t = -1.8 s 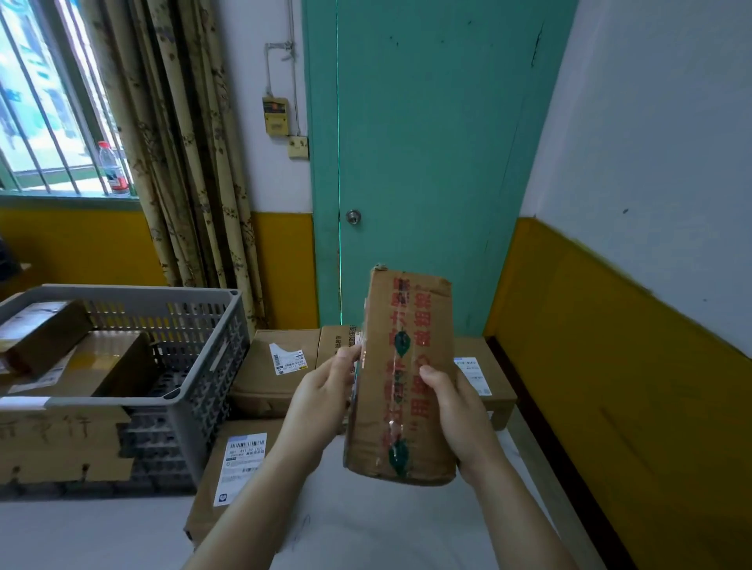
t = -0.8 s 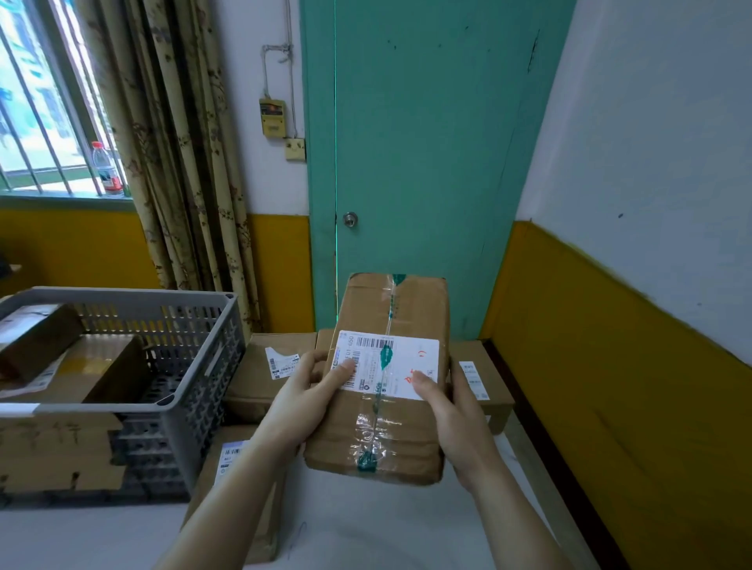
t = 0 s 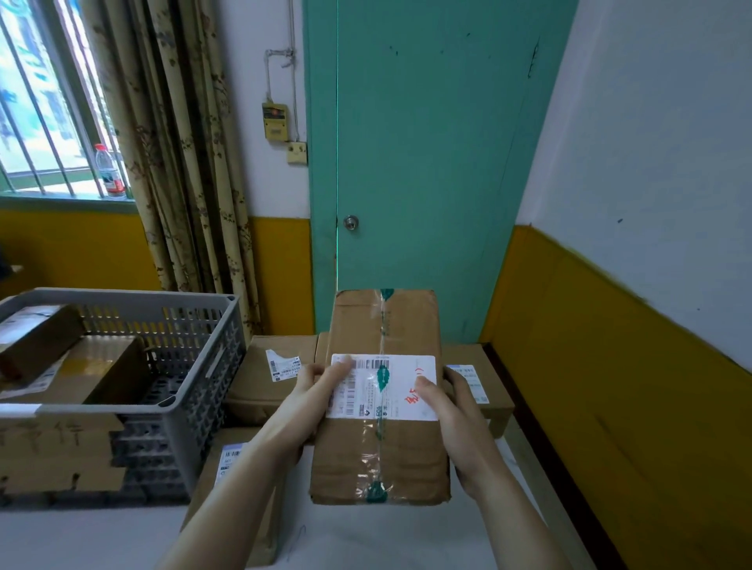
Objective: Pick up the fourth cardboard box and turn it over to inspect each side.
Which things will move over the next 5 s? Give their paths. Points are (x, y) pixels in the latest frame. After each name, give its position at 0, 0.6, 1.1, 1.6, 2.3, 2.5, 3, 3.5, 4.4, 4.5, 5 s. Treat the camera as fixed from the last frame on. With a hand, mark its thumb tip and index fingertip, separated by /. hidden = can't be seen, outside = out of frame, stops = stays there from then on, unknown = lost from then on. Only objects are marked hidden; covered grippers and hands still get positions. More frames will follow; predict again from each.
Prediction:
cardboard box with green leaf tape and red print: (382, 396) (393, 400) (395, 384) (372, 392) (375, 404) (368, 396) (386, 385) (384, 385) (375, 408) (378, 414) (385, 417)
left hand: (355, 360)/(338, 364) (369, 365)/(345, 345) (363, 357)/(339, 342) (352, 352)/(337, 341) (357, 341)/(365, 352) (352, 331)/(349, 338) (347, 338)/(341, 339) (358, 354)/(331, 352) (362, 383)/(331, 349) (364, 386)/(332, 344) (338, 327)/(327, 351)
right hand: (415, 379)/(421, 364) (436, 355)/(430, 378) (421, 360)/(432, 353) (412, 353)/(411, 340) (408, 346)/(393, 358) (391, 361)/(393, 344) (422, 354)/(418, 339) (423, 351)/(438, 327) (408, 392)/(403, 369) (412, 396)/(403, 375) (458, 343)/(419, 342)

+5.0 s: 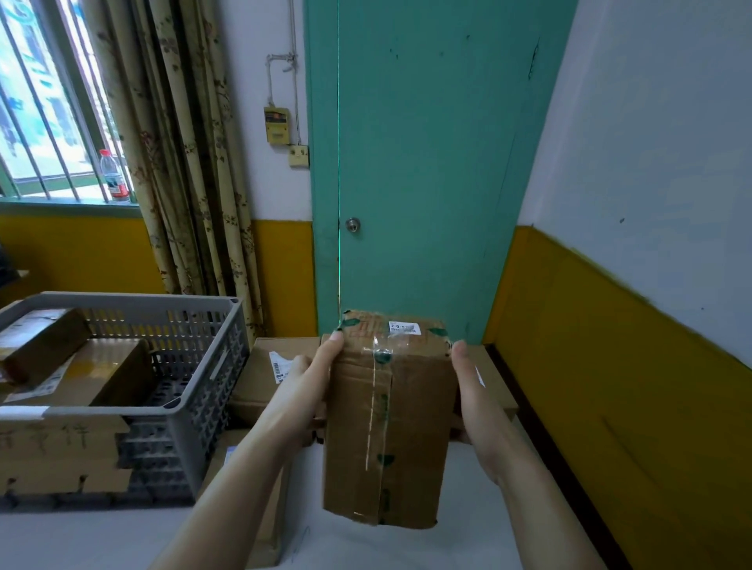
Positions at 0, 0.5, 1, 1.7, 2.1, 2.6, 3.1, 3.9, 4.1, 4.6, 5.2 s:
cardboard box with green leaf tape and red print: (388, 417) (389, 394) (389, 374) (392, 391) (389, 392) (389, 373) (373, 389) (325, 385) (298, 382) (237, 390) (270, 348)
left hand: (341, 328)/(330, 352) (360, 375)/(349, 350) (361, 372)/(342, 335) (334, 324)/(345, 341) (347, 341)/(349, 355) (357, 361)/(339, 339) (354, 363)/(327, 331) (278, 328)/(302, 334) (269, 343)/(281, 345) (198, 321)/(233, 333) (242, 330)/(233, 325)
right hand: (460, 343)/(421, 343) (420, 377)/(412, 373) (411, 386)/(417, 366) (444, 349)/(420, 353) (433, 374)/(435, 337) (421, 352)/(421, 345) (388, 399)/(422, 346) (388, 352)/(370, 360) (360, 377)/(351, 360) (292, 403)/(336, 345) (336, 321)/(326, 326)

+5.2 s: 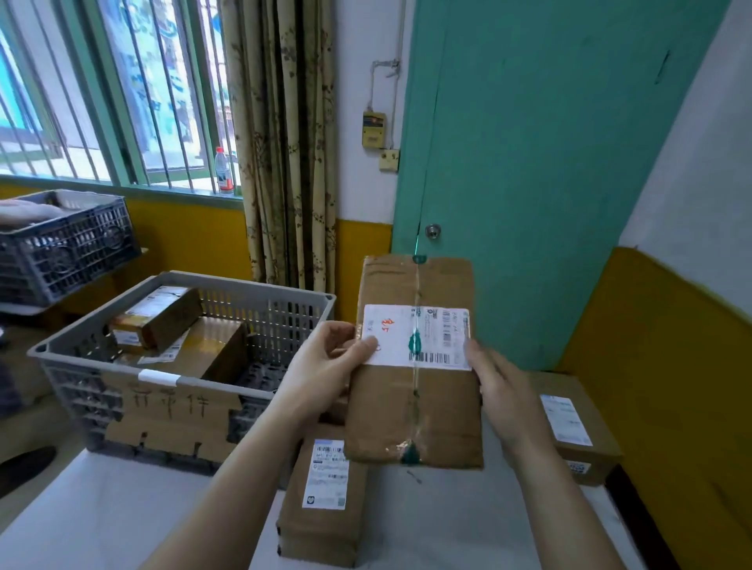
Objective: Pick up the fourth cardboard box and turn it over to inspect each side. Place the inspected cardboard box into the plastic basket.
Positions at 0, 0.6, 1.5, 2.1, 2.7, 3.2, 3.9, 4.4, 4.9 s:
cardboard box with green leaf tape and red print: (415, 360) (381, 333) (223, 297) (243, 350) (248, 360) (252, 368) stops
left hand: (372, 334)/(358, 327) (336, 307)/(336, 307) (195, 287)/(205, 278) (222, 350)/(221, 353) unknown
right hand: (470, 339)/(449, 340) (423, 312)/(401, 325) (257, 293)/(256, 306) (267, 358)/(275, 355) unknown

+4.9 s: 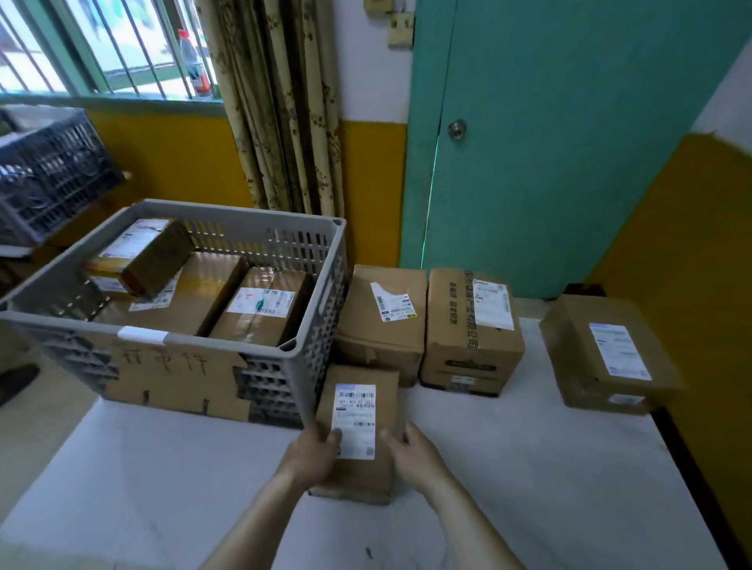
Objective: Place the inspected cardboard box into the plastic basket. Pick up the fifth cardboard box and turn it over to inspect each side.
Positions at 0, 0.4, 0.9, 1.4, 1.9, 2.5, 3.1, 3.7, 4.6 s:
plain cardboard box with white label and 9988 sticker: (356, 433) (368, 431) (402, 402) (422, 370) (446, 367) (453, 399) (456, 416) (460, 373) (462, 335)
left hand: (337, 425)/(319, 413) (332, 413)/(337, 431) (363, 374)/(357, 382) (376, 362)/(365, 321) (414, 358)/(393, 324) (418, 338)/(412, 302) (437, 355)/(410, 274) (412, 328)/(405, 263) (415, 277)/(393, 246)
right hand: (380, 428)/(392, 424) (403, 419)/(399, 422) (434, 406)/(433, 406) (461, 388)/(447, 367) (493, 373)/(476, 350) (517, 342)/(500, 314) (530, 335)/(551, 276) (514, 334)/(506, 299) (514, 310)/(504, 295)

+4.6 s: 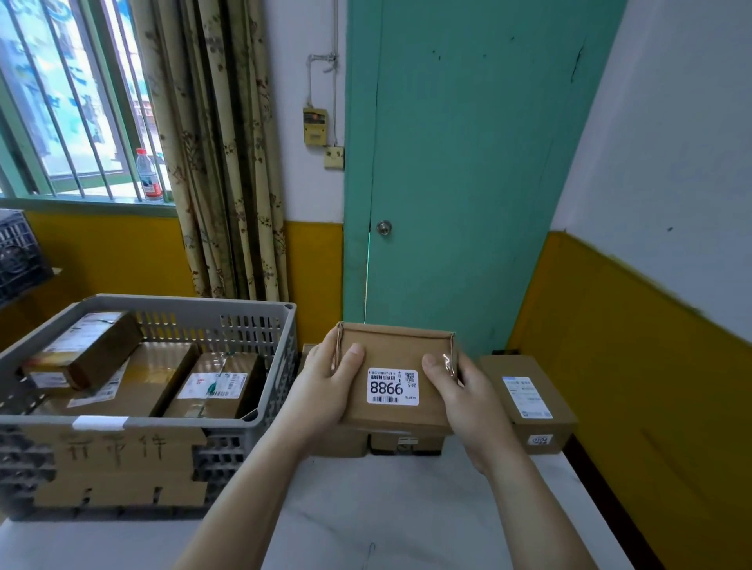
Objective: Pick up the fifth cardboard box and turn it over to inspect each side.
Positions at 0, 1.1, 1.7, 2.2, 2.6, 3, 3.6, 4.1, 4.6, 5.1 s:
plain cardboard box with white label and 9988 sticker: (395, 378) (393, 382) (390, 374) (395, 374) (393, 388) (394, 392) (388, 399) (383, 388) (388, 382) (392, 365)
left hand: (359, 338)/(341, 319) (364, 372)/(368, 339) (358, 349)/(357, 329) (363, 349)/(348, 333) (365, 343)/(360, 323) (372, 353)/(355, 337) (368, 338)/(360, 328) (355, 341)/(345, 342) (359, 348)/(337, 324) (361, 341)/(349, 325)
right hand: (425, 354)/(421, 347) (430, 383)/(435, 341) (423, 360)/(417, 349) (424, 354)/(421, 355) (425, 349)/(426, 371) (427, 340)/(429, 369) (430, 343)/(430, 373) (431, 349)/(433, 377) (428, 345)/(439, 368) (429, 344)/(430, 373)

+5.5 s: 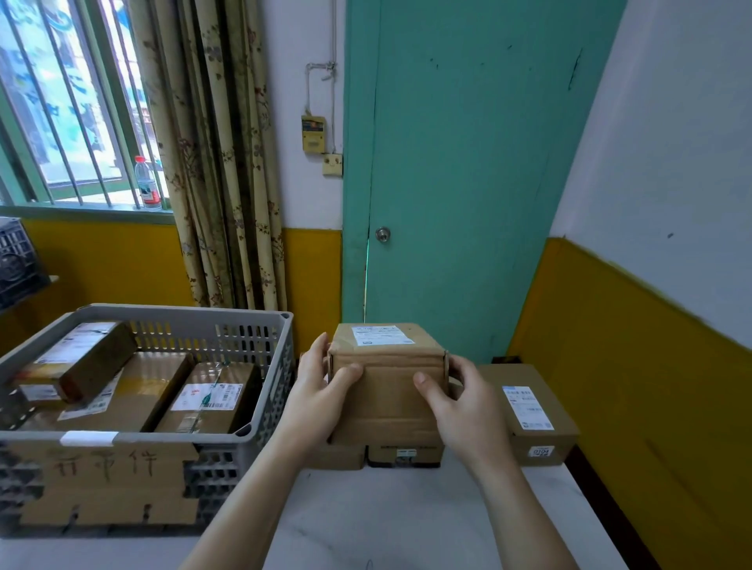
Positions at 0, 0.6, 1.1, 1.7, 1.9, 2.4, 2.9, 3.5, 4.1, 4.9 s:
plain cardboard box with white label and 9988 sticker: (387, 384) (386, 379) (384, 369) (394, 358) (393, 362) (393, 360) (396, 364) (394, 366) (396, 383) (396, 381)
left hand: (355, 358)/(330, 328) (355, 363)/(338, 338) (350, 365)/(338, 344) (360, 360)/(342, 337) (392, 371)/(361, 349) (388, 398)/(375, 360) (387, 373)/(378, 354) (376, 358)/(366, 349) (378, 349)/(367, 352) (382, 355)/(357, 354)
right hand: (417, 370)/(430, 357) (426, 363)/(437, 367) (427, 369)/(427, 368) (429, 363)/(439, 350) (427, 366)/(439, 349) (411, 397)/(419, 349) (418, 383)/(407, 376) (422, 356)/(432, 382) (426, 354)/(448, 400) (434, 358)/(437, 382)

